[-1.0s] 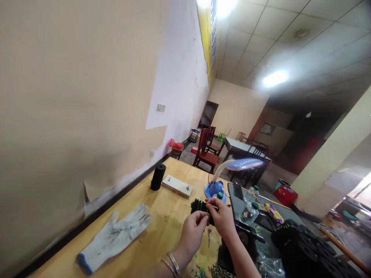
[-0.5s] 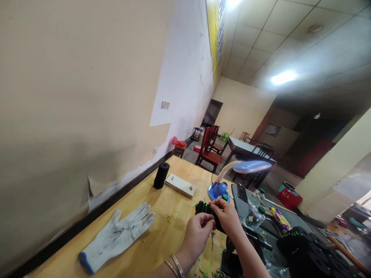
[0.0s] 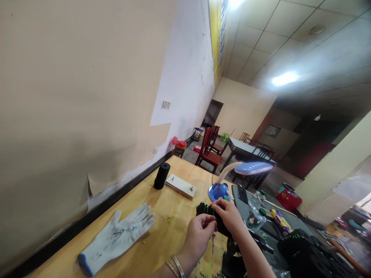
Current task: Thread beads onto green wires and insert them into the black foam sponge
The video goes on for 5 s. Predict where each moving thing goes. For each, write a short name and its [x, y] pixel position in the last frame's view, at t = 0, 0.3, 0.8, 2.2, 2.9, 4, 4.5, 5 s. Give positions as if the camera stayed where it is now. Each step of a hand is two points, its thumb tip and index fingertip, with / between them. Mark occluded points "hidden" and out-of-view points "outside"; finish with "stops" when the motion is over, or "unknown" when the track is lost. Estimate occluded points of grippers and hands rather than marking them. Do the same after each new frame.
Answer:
thin green wire: [213, 215] [213, 214] [213, 214] [209, 213] [206, 215] hidden hidden hidden
left hand: [218, 222]/[217, 222] [217, 223]/[217, 222] [217, 222]/[217, 222] [209, 224]/[210, 231] [204, 227]/[207, 231] outside outside outside
right hand: [213, 204]/[212, 207] [213, 205]/[213, 208] [212, 204]/[213, 208] [211, 205]/[212, 208] [211, 206]/[212, 208] outside outside outside

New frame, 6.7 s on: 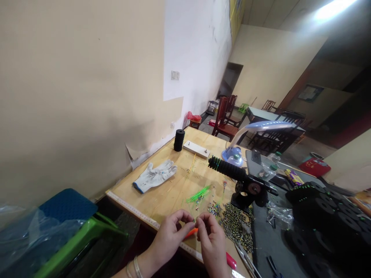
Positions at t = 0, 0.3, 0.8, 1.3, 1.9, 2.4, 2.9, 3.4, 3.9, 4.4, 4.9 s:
thin green wire: [195, 223] [199, 222] [214, 209] [226, 162] [225, 162] [224, 162] [224, 162] [223, 162] [221, 164] hidden hidden
left hand: [195, 222]/[193, 226] [200, 223]/[197, 225] [214, 216]/[211, 217] [228, 169]/[226, 172] [227, 169]/[226, 171] [226, 169]/[226, 171] [226, 169]/[225, 173] [223, 170]/[224, 175] [221, 172]/[224, 175] [171, 198]/[174, 197] [157, 249]/[158, 240]
right hand: [199, 218]/[197, 224] [202, 217]/[201, 223] [217, 204]/[215, 210] [229, 160]/[228, 164] [226, 159]/[227, 162] [225, 157]/[225, 161] [222, 159]/[223, 161] [222, 158]/[224, 161] [223, 159]/[223, 161] [219, 215]/[217, 211] [161, 261]/[167, 246]

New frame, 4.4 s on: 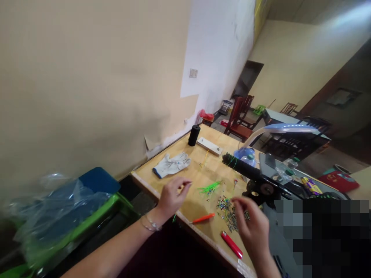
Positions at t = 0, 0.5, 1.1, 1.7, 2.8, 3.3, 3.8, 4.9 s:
white work glove with blue cuff: [172, 164] [172, 164] [172, 164] [172, 164] [172, 164] [172, 164] [172, 164] [124, 160]
left hand: [189, 184]/[191, 184] [171, 227]/[172, 220] [172, 223]/[172, 222] [170, 232]/[169, 231] [169, 232]/[166, 232] [149, 191]/[151, 193] [162, 170]/[160, 179] [122, 154]/[130, 153]
right hand: [233, 205]/[230, 202] [174, 238]/[179, 228] [173, 235]/[176, 226] [179, 234]/[177, 229] [179, 235]/[178, 227] unknown

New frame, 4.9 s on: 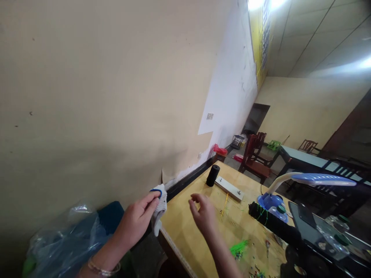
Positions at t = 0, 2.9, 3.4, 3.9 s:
white work glove with blue cuff: [159, 205] hidden [236, 230] [229, 244]
right hand: [194, 201]/[192, 198] [264, 246]/[258, 242] [265, 224]/[249, 219] [258, 220]/[248, 221]

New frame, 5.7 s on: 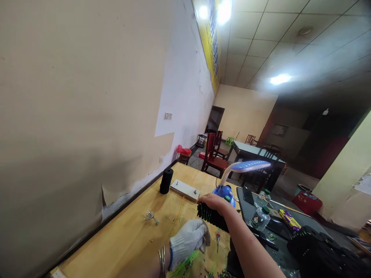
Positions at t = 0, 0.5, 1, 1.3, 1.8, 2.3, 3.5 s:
white work glove with blue cuff: [189, 241] [186, 244] [183, 248] [186, 258] [184, 259] [183, 259] [181, 262]
right hand: [198, 199]/[201, 203] [200, 200]/[199, 201] [204, 193]/[201, 199] [241, 204]/[236, 205] [212, 213]/[212, 205] [215, 212]/[210, 205] [228, 205]/[225, 200]

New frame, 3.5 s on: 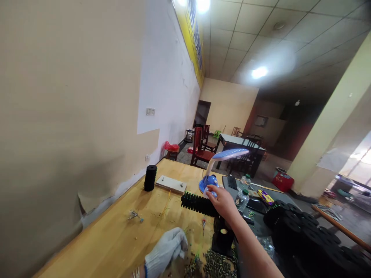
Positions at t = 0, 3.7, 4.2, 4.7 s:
white work glove with blue cuff: [166, 251] [162, 271] [165, 268] [159, 277]
winding machine crank handle: [249, 220] [249, 220] [251, 220] [250, 229]
left hand: [186, 237]/[187, 233] [181, 257]/[179, 277] stops
right hand: [209, 191]/[207, 187] [257, 257]/[250, 253] [250, 219]/[246, 216] [250, 229]/[245, 232]

